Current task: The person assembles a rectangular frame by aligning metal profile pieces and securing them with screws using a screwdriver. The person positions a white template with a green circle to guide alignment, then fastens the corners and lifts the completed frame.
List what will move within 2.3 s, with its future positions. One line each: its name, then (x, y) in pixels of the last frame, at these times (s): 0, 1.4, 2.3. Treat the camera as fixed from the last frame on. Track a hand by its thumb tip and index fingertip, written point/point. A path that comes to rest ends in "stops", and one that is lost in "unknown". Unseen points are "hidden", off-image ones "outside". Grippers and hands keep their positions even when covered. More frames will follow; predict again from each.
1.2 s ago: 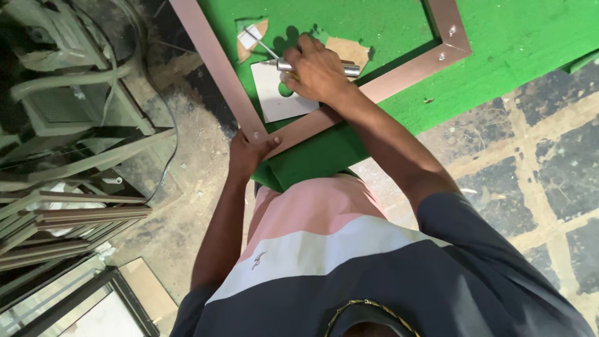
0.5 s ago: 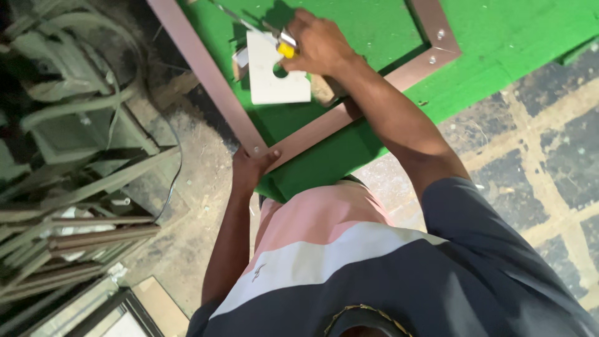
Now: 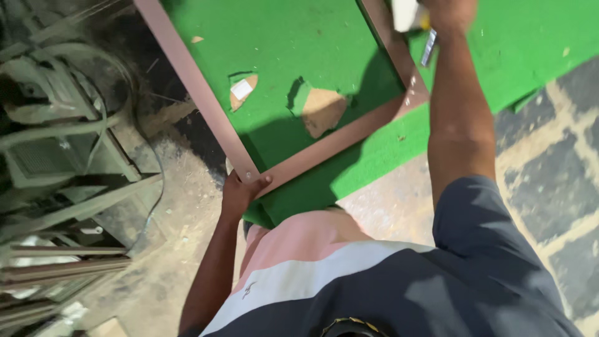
brown rectangular metal frame: (332, 143) (312, 162) (241, 262)
white template bundled with yellow screwdriver and metal tool: (416, 19) (430, 10) hidden
left hand: (269, 178)/(257, 167) (238, 184)/(238, 183) (142, 295)/(136, 285)
right hand: outside (358, 112)/(375, 89) (254, 253)/(264, 231)

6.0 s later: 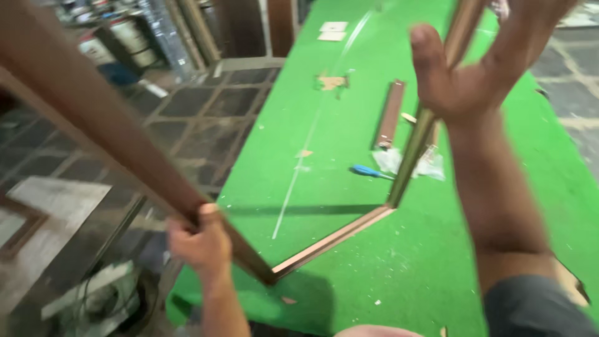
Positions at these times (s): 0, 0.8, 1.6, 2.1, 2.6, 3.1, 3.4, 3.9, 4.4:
brown rectangular metal frame: (332, 240) (327, 255) (323, 255) (322, 256) (317, 258) (318, 299) outside (183, 334) (131, 299)
left hand: (210, 203)/(197, 212) (139, 201)/(144, 202) (160, 210)/(154, 207) (156, 203)/(154, 207) (173, 220)/(180, 218) (186, 293)/(202, 284) outside outside outside
right hand: (418, 37)/outside (394, 196)/(398, 190) (398, 193)/(393, 189) (399, 193)/(400, 193) (410, 197)/(399, 198) (459, 189)/(442, 183) (402, 188)/(384, 192) (262, 179)/(256, 179) (211, 160)/(211, 173)

